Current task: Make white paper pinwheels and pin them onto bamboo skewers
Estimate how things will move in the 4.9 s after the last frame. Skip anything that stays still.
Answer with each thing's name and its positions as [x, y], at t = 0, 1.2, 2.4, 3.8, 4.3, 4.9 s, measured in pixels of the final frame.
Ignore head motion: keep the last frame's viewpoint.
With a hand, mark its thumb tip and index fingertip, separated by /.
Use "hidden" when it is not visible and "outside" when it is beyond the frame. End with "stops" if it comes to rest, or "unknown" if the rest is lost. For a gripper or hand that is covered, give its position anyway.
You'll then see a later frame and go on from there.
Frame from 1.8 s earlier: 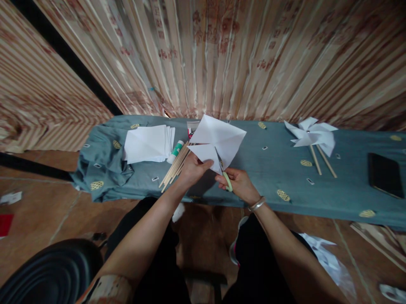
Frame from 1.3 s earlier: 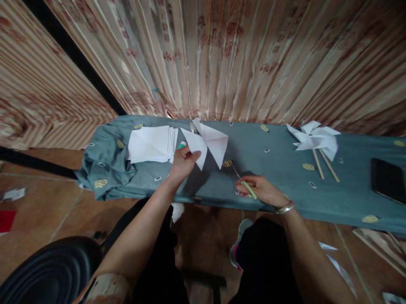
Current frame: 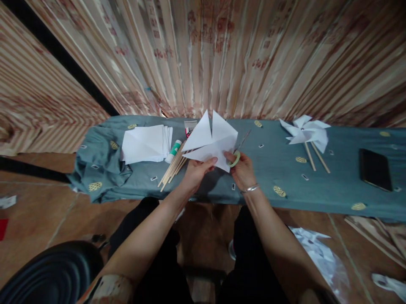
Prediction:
white paper square with diagonal slits: [213, 142] [191, 135] stops
green-handled scissors: [239, 151] [217, 176] stops
left hand: [218, 159]/[214, 155] [196, 151]/[192, 153] stops
right hand: [224, 151]/[229, 155] [209, 183]/[208, 184] [208, 182]/[207, 183] [206, 187]/[208, 185] stops

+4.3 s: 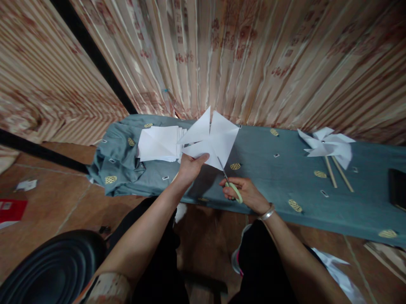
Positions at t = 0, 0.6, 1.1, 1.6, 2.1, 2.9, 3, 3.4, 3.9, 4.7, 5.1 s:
white paper square with diagonal slits: [210, 139] [210, 139] [209, 137] [209, 138] [210, 138] [215, 144] [215, 143] [215, 143] [218, 145] stops
left hand: [210, 154]/[206, 157] [210, 154]/[205, 157] [210, 154]/[206, 147] [211, 154]/[207, 146] [212, 154]/[207, 145] [216, 158]/[211, 150] [216, 158]/[211, 152] [216, 158]/[211, 156] [217, 161]/[214, 157] stops

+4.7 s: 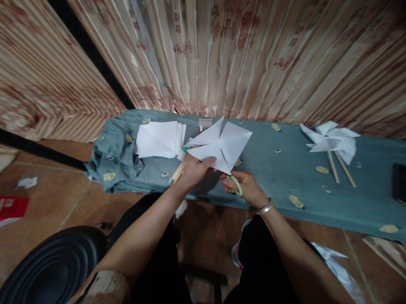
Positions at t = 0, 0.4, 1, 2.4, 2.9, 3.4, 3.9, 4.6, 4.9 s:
white paper square with diagonal slits: [218, 143] [218, 142] [219, 143] [212, 136] [217, 141] [217, 142] [218, 142] [209, 135] [210, 137]
green-handled scissors: [230, 174] [230, 174] [231, 175] [237, 177] [234, 177] [234, 177] [234, 177] [240, 177] [242, 175]
left hand: [218, 158]/[215, 155] [218, 158]/[214, 155] [219, 158]/[215, 156] [213, 152]/[208, 149] [217, 156]/[214, 154] [218, 157]/[216, 155] [218, 158]/[216, 156] [213, 151]/[210, 152] [213, 152]/[210, 150]
right hand: [220, 183]/[220, 182] [220, 184]/[221, 183] [220, 183]/[221, 183] [229, 184]/[228, 186] [228, 184]/[226, 187] [227, 182]/[225, 185] [227, 182]/[226, 185] [235, 184]/[230, 187] [240, 182]/[231, 186]

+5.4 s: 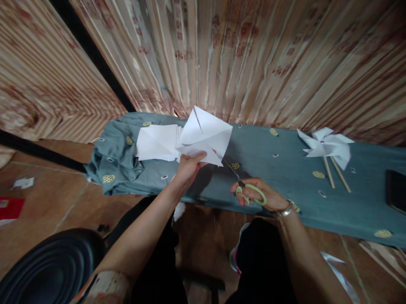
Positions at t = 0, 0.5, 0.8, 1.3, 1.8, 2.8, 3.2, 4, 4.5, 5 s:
white paper square with diagonal slits: [205, 138] [217, 143] [221, 145] [223, 145] [223, 146] [217, 142] [214, 150] [227, 164] [221, 161] [204, 139]
green-handled scissors: [242, 183] [236, 177] [236, 177] [236, 175] [235, 175] [235, 179] [267, 167] [256, 163] [250, 161] [230, 181]
left hand: [210, 152]/[208, 150] [218, 157]/[218, 156] [222, 159]/[219, 153] [225, 160]/[221, 153] [224, 160]/[220, 153] [218, 155]/[212, 156] [212, 163]/[210, 157] [206, 159]/[218, 161] [221, 167]/[218, 162] [204, 147]/[200, 144]
right hand: [241, 191]/[232, 193] [232, 183]/[227, 188] [231, 180]/[232, 191] [227, 183]/[228, 186] [226, 182]/[228, 186] [230, 185]/[228, 190] [259, 170]/[253, 171] [241, 170]/[244, 169] [233, 165]/[239, 165] [225, 187]/[221, 188]

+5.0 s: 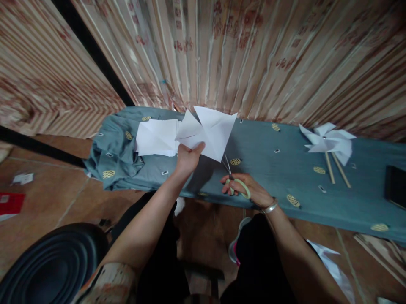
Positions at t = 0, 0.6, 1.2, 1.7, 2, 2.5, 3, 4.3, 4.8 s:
white paper square with diagonal slits: [205, 133] [209, 134] [209, 135] [208, 134] [208, 133] [207, 133] [206, 134] [209, 137] [215, 142]
left hand: [205, 142]/[201, 139] [210, 145]/[205, 144] [210, 147]/[207, 145] [208, 147]/[205, 146] [208, 147]/[205, 145] [207, 147]/[204, 144] [206, 146]/[203, 142] [209, 149]/[205, 146] [213, 153]/[209, 150]
right hand: [227, 182]/[222, 183] [222, 181]/[220, 186] [221, 181]/[219, 185] [220, 184]/[221, 186] [220, 183]/[221, 186] [219, 184]/[220, 186] [218, 185]/[221, 186] [220, 182]/[220, 185] [220, 180]/[221, 184]

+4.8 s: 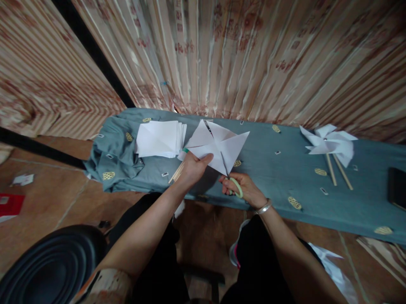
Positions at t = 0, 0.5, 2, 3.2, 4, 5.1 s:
white paper square with diagonal slits: [215, 144] [215, 144] [216, 146] [214, 147] hidden [224, 160]
green-handled scissors: [229, 177] [229, 175] [230, 175] [230, 176] [267, 166] [265, 165]
right hand: [221, 182]/[221, 186] [219, 182]/[221, 185] [219, 183]/[222, 184] [218, 183]/[224, 186] [260, 175]/[274, 166] [231, 166]/[229, 158]

